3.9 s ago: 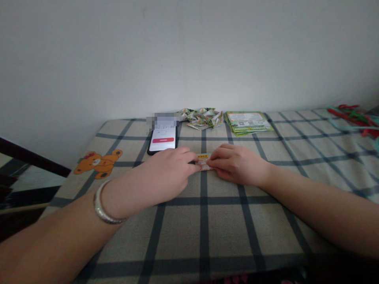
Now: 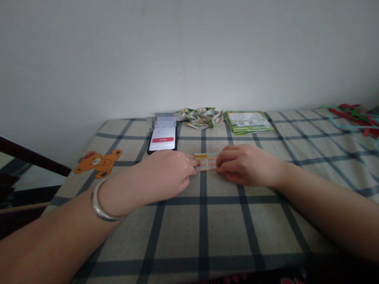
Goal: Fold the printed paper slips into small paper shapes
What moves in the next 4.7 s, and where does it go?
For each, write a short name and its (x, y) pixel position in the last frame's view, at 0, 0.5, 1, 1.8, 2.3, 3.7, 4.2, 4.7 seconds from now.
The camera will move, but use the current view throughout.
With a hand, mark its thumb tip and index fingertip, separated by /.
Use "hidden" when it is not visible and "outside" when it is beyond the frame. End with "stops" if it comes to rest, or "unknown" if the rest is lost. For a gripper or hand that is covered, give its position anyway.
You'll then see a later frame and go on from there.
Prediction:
left hand: (191, 176)/(198, 177) (190, 174)/(195, 178) (190, 174)/(194, 177) (188, 172)/(195, 177) (196, 167)/(201, 158) (207, 170)/(216, 166) (201, 163)/(208, 157) (196, 158)/(197, 151)
right hand: (224, 175)/(222, 177) (227, 176)/(227, 179) (228, 175)/(228, 179) (230, 174)/(224, 178) (215, 168)/(212, 158) (219, 152)/(214, 154) (218, 161)/(211, 161) (217, 170)/(210, 169)

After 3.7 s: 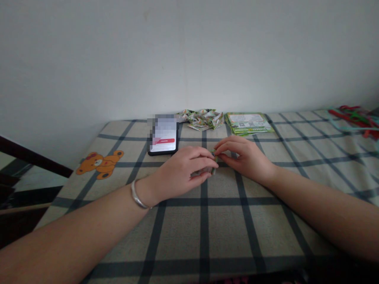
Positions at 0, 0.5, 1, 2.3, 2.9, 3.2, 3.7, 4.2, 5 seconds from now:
left hand: (210, 172)/(218, 168) (204, 165)/(210, 160) (199, 160)/(200, 154) (204, 174)/(209, 176) (200, 177)/(209, 179) (200, 175)/(209, 177) (202, 176)/(211, 177) (200, 176)/(210, 176) (203, 177)/(213, 176)
right hand: (221, 155)/(216, 156) (220, 164)/(213, 163) (219, 172)/(212, 171) (224, 169)/(217, 170) (216, 163)/(214, 164) (214, 163)/(211, 162) (215, 164)/(216, 163) (218, 167)/(214, 166) (218, 167)/(215, 166)

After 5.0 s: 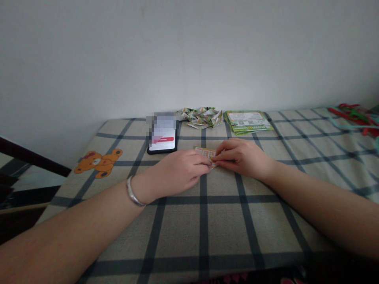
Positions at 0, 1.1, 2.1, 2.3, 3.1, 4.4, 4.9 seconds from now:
right hand: (217, 163)/(214, 163) (218, 170)/(215, 170) (219, 171)/(216, 172) (221, 171)/(219, 172) (234, 164)/(231, 168) (229, 160)/(224, 159) (228, 157)/(229, 158)

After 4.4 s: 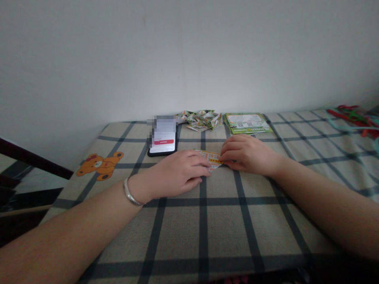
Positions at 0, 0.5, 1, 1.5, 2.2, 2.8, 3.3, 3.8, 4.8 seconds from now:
left hand: (203, 177)/(212, 175) (204, 177)/(211, 176) (204, 168)/(201, 167) (196, 162)/(201, 161) (199, 167)/(200, 166) (194, 159)/(203, 142) (194, 157)/(203, 144) (201, 173)/(210, 171) (199, 171)/(209, 166)
right hand: (226, 163)/(221, 162) (224, 160)/(225, 161) (215, 163)/(217, 163) (216, 163)/(211, 160) (218, 167)/(213, 165) (220, 157)/(217, 154) (215, 156)/(215, 152) (215, 154)/(216, 150) (228, 167)/(216, 158)

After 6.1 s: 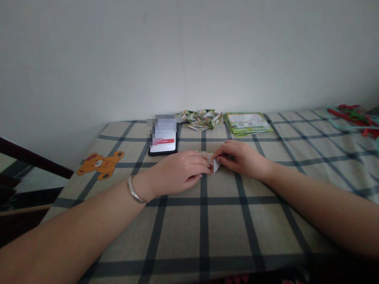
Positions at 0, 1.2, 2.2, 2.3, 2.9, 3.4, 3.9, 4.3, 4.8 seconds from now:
left hand: (202, 173)/(215, 175) (203, 176)/(216, 174) (204, 176)/(217, 172) (204, 176)/(217, 170) (203, 175)/(215, 169) (206, 183)/(215, 174) stops
right hand: (218, 159)/(216, 161) (217, 158)/(213, 157) (215, 155)/(215, 156) (216, 155)/(217, 155) (222, 170)/(218, 171) (223, 168)/(221, 170) (228, 159)/(228, 165) (235, 155)/(232, 160) (231, 156)/(230, 155)

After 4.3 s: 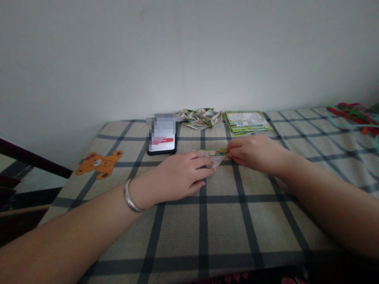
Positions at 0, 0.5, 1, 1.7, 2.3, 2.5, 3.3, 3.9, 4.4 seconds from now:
small printed paper slip: (214, 158) (214, 158) (211, 157) (211, 155) (211, 158) (211, 159) (212, 166) (212, 163) (209, 163)
left hand: (204, 182)/(216, 173) (202, 181)/(215, 172) (203, 182)/(212, 170) (204, 170)/(206, 166) (201, 164)/(204, 161) (200, 164)/(205, 161) (202, 166)/(208, 163) (204, 175)/(207, 162) (204, 176)/(208, 160)
right hand: (234, 155)/(231, 160) (230, 156)/(229, 155) (221, 159)/(217, 158) (222, 159)/(221, 157) (221, 169)/(219, 169) (221, 163)/(216, 162) (221, 163)/(210, 155) (221, 170)/(220, 161) (218, 170)/(218, 168)

